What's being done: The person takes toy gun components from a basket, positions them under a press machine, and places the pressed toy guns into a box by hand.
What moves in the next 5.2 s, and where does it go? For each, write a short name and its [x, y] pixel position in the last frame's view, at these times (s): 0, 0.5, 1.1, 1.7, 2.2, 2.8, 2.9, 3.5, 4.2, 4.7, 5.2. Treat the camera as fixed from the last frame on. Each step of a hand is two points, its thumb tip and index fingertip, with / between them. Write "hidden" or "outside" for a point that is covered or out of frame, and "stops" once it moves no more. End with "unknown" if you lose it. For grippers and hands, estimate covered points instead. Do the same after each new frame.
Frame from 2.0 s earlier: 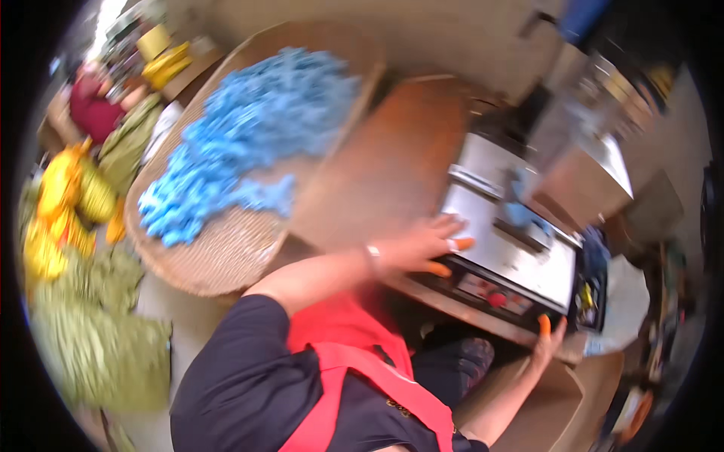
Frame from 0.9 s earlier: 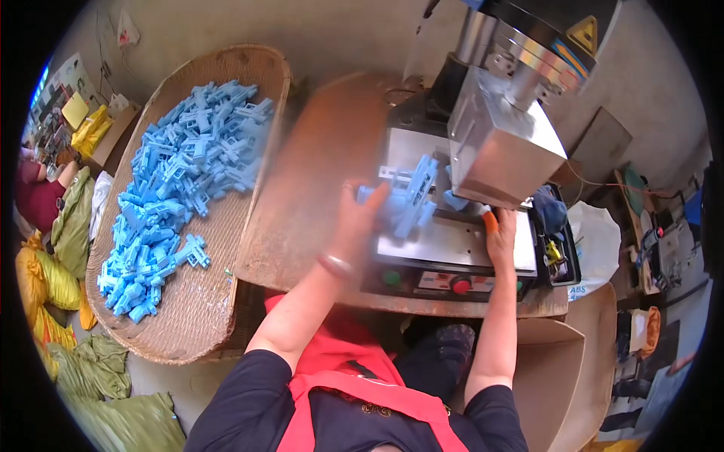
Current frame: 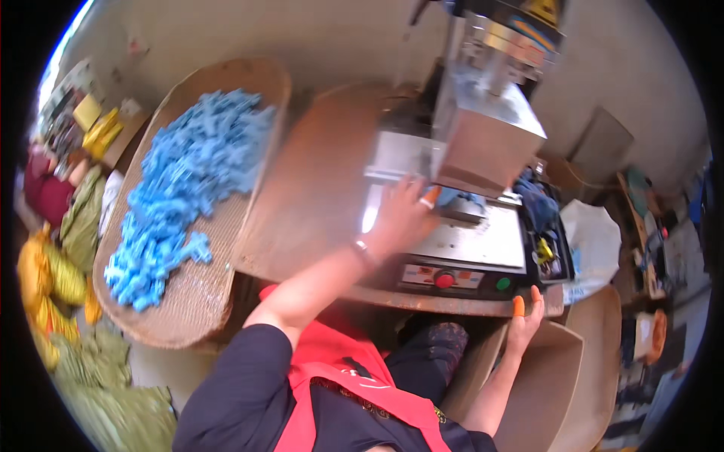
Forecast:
blue plastic toy gun: hidden hidden [216, 201] [403, 200] [476, 203] hidden hidden hidden [448, 197] [448, 195] [567, 344]
blue plastic toy gun: hidden hidden hidden [225, 249] [225, 249] [225, 249] [223, 244] [270, 185] [421, 178] [424, 173] [479, 206]
left hand: [433, 226]/[433, 195] [282, 181]/[284, 174] [227, 220]/[227, 209] [382, 226]/[382, 202] [457, 197]/[453, 189] [276, 213]/[273, 197] [241, 227]/[237, 218] [260, 213]/[256, 192] [413, 197]/[416, 178] [413, 193]/[413, 173] [452, 198]/[452, 192]
right hand: [519, 300]/[535, 290] [525, 295]/[539, 287] [525, 286]/[543, 275] [497, 206]/[507, 197] [542, 331]/[556, 316] [524, 285]/[540, 279] [530, 286]/[545, 280] [504, 230]/[506, 215] [482, 210]/[495, 198] [485, 205]/[499, 193] [580, 329]/[600, 319]

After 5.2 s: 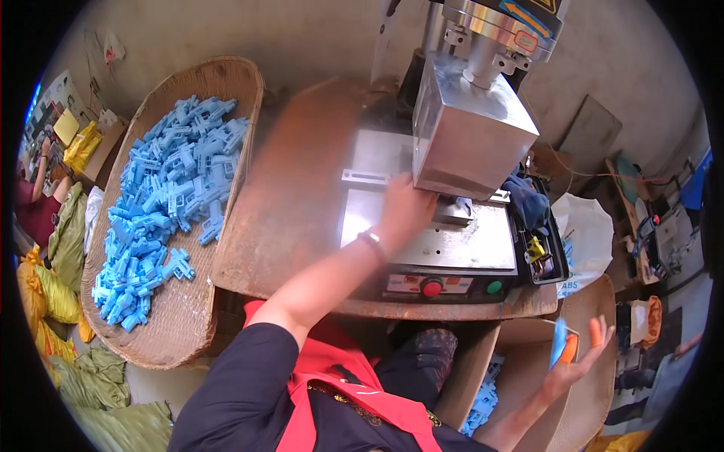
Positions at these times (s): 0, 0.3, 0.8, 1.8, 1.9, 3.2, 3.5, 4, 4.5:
blue plastic toy gun: [457, 203] [427, 196] [446, 201] [488, 213] [501, 216] hidden hidden hidden hidden
blue plastic toy gun: [212, 224] [212, 224] [206, 223] [399, 187] [403, 185] hidden hidden [468, 210] hidden
blue plastic toy gun: hidden hidden hidden hidden hidden [227, 200] [236, 168] [397, 189] [432, 198]
left hand: [428, 197]/[427, 190] [379, 251]/[385, 217] [227, 211]/[216, 210] [376, 224]/[380, 197] [387, 217]/[391, 192] [229, 192]/[216, 183] [232, 179]/[217, 167] [380, 215]/[383, 191] [401, 230]/[402, 196]
right hand: [573, 325]/[594, 313] [502, 299]/[519, 284] [513, 290]/[527, 280] [506, 220]/[515, 213] [521, 237]/[531, 229] [518, 285]/[530, 274] [510, 255]/[517, 241] [498, 215]/[508, 208] [512, 298]/[528, 284]

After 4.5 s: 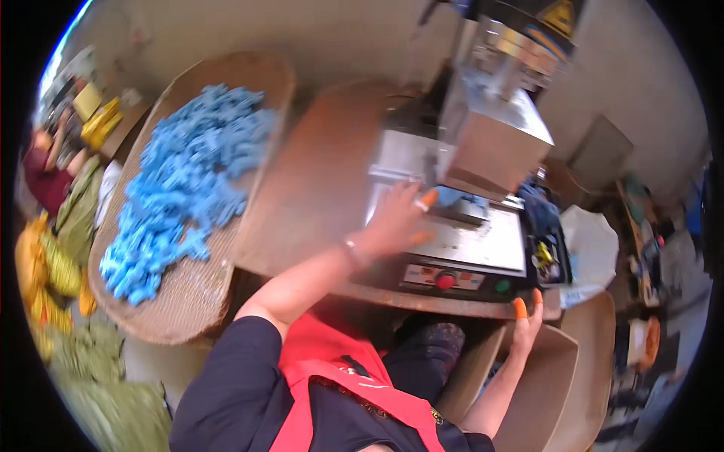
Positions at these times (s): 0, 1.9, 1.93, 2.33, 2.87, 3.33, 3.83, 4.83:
blue plastic toy gun: [458, 200] [527, 404] [519, 408] hidden hidden hidden hidden hidden
blue plastic toy gun: hidden [488, 206] [484, 204] [428, 185] [428, 185] [428, 185] [554, 275] hidden
blue plastic toy gun: hidden hidden hidden hidden [223, 195] [401, 200] [430, 187] hidden
left hand: [426, 228]/[431, 196] [453, 199]/[455, 191] [455, 197]/[456, 189] [399, 270]/[415, 234] [221, 209]/[226, 192] [369, 177]/[355, 179] [419, 209]/[424, 189] [245, 173]/[241, 166]
right hand: [521, 303]/[537, 292] [548, 333]/[559, 322] [537, 324]/[549, 312] [516, 286]/[534, 279] [538, 297]/[546, 288] [496, 219]/[498, 207] [561, 297]/[574, 287] [532, 296]/[544, 286]

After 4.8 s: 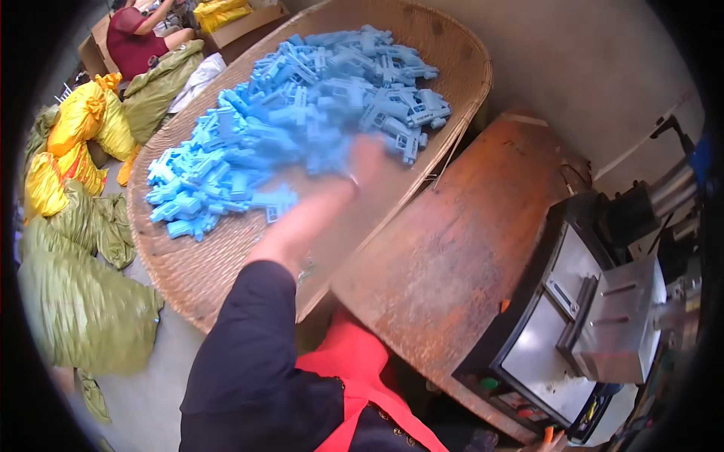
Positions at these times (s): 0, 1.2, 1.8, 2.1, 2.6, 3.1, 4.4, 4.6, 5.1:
blue plastic toy gun: [390, 141] [559, 353] [591, 355] [589, 347] hidden hidden hidden hidden hidden
blue plastic toy gun: hidden hidden hidden hidden [391, 154] [404, 172] [586, 336] stops
left hand: [383, 156]/[382, 145] [534, 341]/[549, 307] [579, 336]/[583, 325] [504, 374]/[543, 350] [385, 175]/[389, 164] [402, 185]/[401, 150] [491, 375]/[533, 363] [482, 261]/[493, 251] [364, 166]/[366, 156]
right hand: [552, 425]/[563, 419] [593, 344]/[601, 340] outside [543, 416]/[556, 414] [549, 428]/[559, 423] [559, 426]/[575, 420] [546, 415]/[562, 413] [548, 421]/[559, 418] unknown

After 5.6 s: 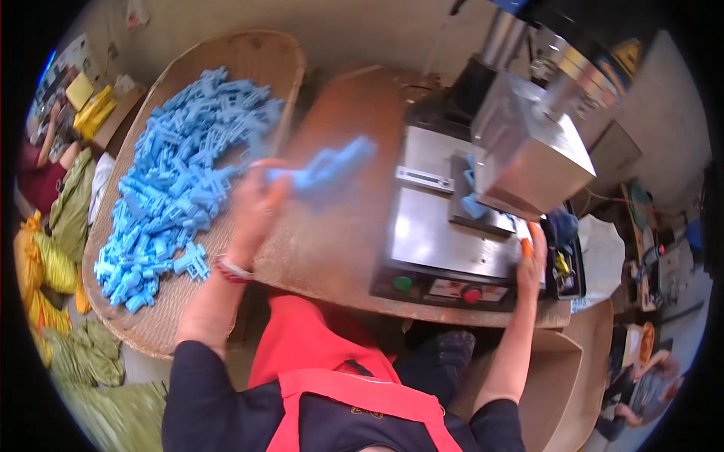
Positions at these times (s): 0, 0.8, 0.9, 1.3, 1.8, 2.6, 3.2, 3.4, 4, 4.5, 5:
blue plastic toy gun: [473, 198] [555, 399] hidden hidden hidden hidden hidden hidden hidden hidden hidden
blue plastic toy gun: [328, 168] [495, 209] [499, 209] [475, 195] [473, 197] [470, 200] [572, 388] hidden hidden hidden hidden
blue plastic toy gun: hidden hidden hidden hidden [249, 158] [418, 204] [493, 209] [489, 205] hidden hidden [516, 226]
blue plastic toy gun: hidden hidden hidden hidden hidden [216, 269] [216, 269] [216, 269] [216, 269] [249, 196] [439, 192]
left hand: [288, 177]/[285, 171] [469, 210]/[474, 196] [477, 204]/[477, 193] [410, 279]/[432, 241] [232, 173]/[231, 162] [394, 187]/[387, 185] [475, 202]/[477, 191] [466, 217]/[467, 192] [268, 243]/[270, 237] [255, 222]/[249, 210] [433, 222]/[439, 200]
right hand: [524, 239]/[529, 224] [560, 345]/[571, 335] [541, 326]/[553, 313] [524, 291]/[542, 280] [544, 297]/[552, 290] [502, 213]/[508, 200] [571, 355]/[580, 346] [536, 308]/[550, 295] [546, 295]/[551, 286] [532, 254]/[535, 238] [543, 235]/[550, 229]

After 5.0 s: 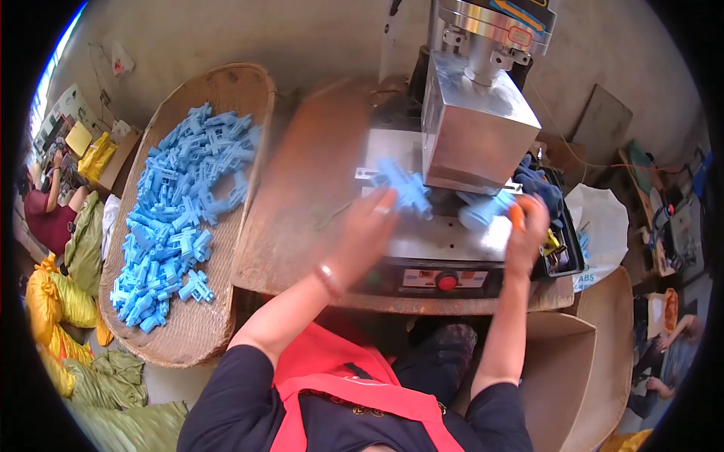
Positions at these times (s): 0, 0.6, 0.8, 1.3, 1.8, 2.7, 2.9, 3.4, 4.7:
blue plastic toy gun: [402, 188] [452, 188] [452, 188] [446, 188] [440, 189] hidden hidden hidden hidden
blue plastic toy gun: hidden hidden hidden [187, 263] [385, 211] [446, 183] [446, 183] hidden hidden
blue plastic toy gun: hidden hidden hidden hidden hidden hidden hidden [199, 250] [439, 192]
left hand: [393, 216]/[395, 194] [391, 259]/[398, 222] [374, 263]/[380, 230] [206, 248]/[207, 243] [359, 242]/[362, 218] [384, 280]/[394, 243] [374, 267]/[382, 232] [215, 252]/[211, 249] [400, 245]/[406, 215]
right hand: [518, 214]/[525, 206] [515, 281]/[535, 269] [522, 274]/[538, 262] [531, 282]/[545, 267] [477, 202]/[479, 185] [516, 277]/[534, 265] [528, 276]/[540, 265] [539, 282]/[550, 272] [524, 288]/[536, 275]

